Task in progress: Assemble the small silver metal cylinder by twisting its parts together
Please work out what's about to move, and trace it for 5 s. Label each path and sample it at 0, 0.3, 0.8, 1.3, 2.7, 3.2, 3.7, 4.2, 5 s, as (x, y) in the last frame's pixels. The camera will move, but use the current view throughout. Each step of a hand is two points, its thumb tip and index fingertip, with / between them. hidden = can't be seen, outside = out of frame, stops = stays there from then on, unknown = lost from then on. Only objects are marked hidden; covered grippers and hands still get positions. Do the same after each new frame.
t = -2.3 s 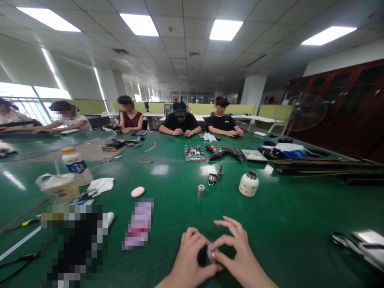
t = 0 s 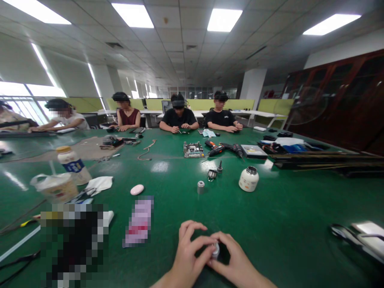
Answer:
left hand: (211, 246)/(215, 243) (210, 243)/(215, 239) (224, 270)/(213, 230) (221, 265)/(214, 233) (221, 264)/(213, 248) (215, 260)/(213, 240) (216, 249)/(218, 246) (201, 225)/(202, 222) (202, 229)/(202, 228)
right hand: (210, 260)/(208, 247) (209, 260)/(209, 245) (216, 247)/(215, 238) (221, 226)/(219, 224) (216, 248)/(212, 249) (222, 251)/(215, 233) (219, 241)/(212, 228) (213, 240)/(208, 240) (205, 261)/(212, 250)

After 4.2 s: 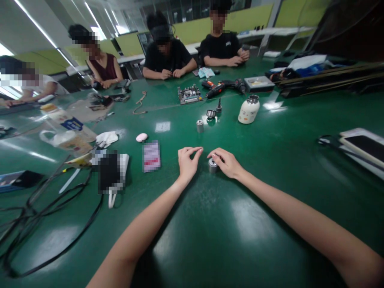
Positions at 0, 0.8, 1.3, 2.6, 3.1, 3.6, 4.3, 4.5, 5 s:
small silver metal cylinder: (212, 166) (213, 164) (215, 164) (212, 164) (212, 164) (213, 161) (214, 161) (215, 159) (217, 159)
left hand: (201, 150)/(202, 148) (202, 151)/(202, 151) (213, 160)/(214, 159) (216, 168)/(214, 152) (219, 168)/(214, 151) (220, 166)/(211, 147) (220, 167)/(216, 150) (217, 164)/(216, 152) (215, 165)/(222, 154)
right hand: (211, 156)/(208, 159) (206, 169)/(211, 164) (209, 167)/(209, 160) (216, 155)/(213, 155) (220, 151)/(220, 151) (215, 157)/(211, 156) (218, 156)/(211, 155) (221, 154)/(213, 152) (222, 154)/(215, 150)

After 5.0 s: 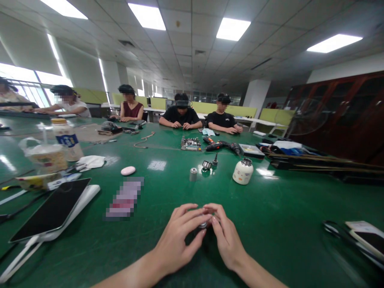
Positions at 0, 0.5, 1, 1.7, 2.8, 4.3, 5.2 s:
left hand: (201, 232)/(213, 218) (201, 234)/(213, 220) (206, 239)/(198, 207) (210, 246)/(211, 212) (201, 242)/(213, 229) (201, 243)/(212, 229) (200, 242)/(214, 222)
right hand: (212, 217)/(205, 210) (211, 217)/(205, 209) (221, 207)/(213, 201) (220, 206)/(213, 202) (208, 227)/(195, 219) (210, 226)/(202, 208) (216, 220)/(208, 211)

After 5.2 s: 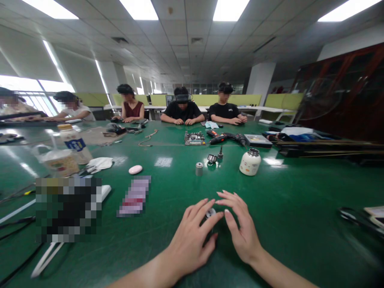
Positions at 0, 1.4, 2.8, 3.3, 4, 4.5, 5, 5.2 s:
left hand: (210, 234)/(224, 215) (215, 227)/(208, 202) (213, 220)/(220, 207) (215, 228)/(214, 211) (217, 228)/(217, 209) (218, 228)/(218, 210) (219, 230)/(215, 210) (215, 220)/(211, 202)
right hand: (225, 213)/(217, 205) (229, 205)/(224, 200) (228, 205)/(223, 198) (212, 214)/(207, 210) (227, 195)/(222, 194) (215, 208)/(211, 208) (215, 213)/(210, 209) (214, 223)/(210, 204)

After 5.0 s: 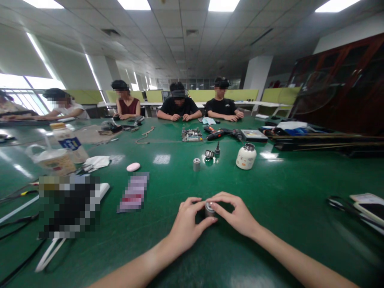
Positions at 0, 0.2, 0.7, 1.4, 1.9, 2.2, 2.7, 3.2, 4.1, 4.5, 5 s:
left hand: (216, 221)/(212, 202) (212, 211)/(208, 195) (195, 195)/(197, 192) (209, 208)/(212, 205) (210, 208)/(215, 204) (214, 217)/(213, 198) (216, 221)/(212, 208) (213, 218)/(212, 205) (211, 217)/(210, 201) (209, 218)/(219, 204) (207, 212)/(216, 197)
right hand: (212, 205)/(207, 202) (211, 214)/(207, 197) (207, 221)/(205, 206) (208, 222)/(205, 211) (207, 219)/(205, 211) (215, 217)/(209, 201) (217, 194)/(213, 194) (218, 191)/(214, 190) (211, 208)/(206, 200) (212, 216)/(206, 203) (210, 216)/(206, 202)

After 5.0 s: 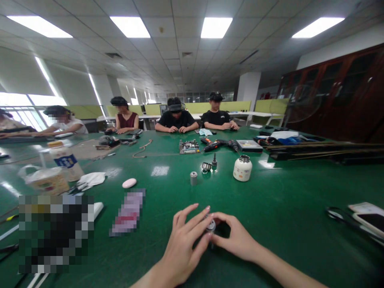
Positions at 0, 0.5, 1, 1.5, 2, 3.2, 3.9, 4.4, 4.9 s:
left hand: (204, 232)/(213, 214) (194, 218)/(199, 208) (207, 221)/(209, 214) (211, 230)/(207, 208) (213, 241)/(209, 226) (211, 240)/(205, 221) (218, 253)/(213, 214) (210, 247)/(205, 213) (224, 273)/(219, 218)
right hand: (208, 236)/(204, 220) (207, 237)/(203, 221) (207, 237)/(202, 221) (243, 200)/(252, 180) (207, 222)/(204, 221) (207, 231)/(209, 220) (206, 237)/(206, 224) stops

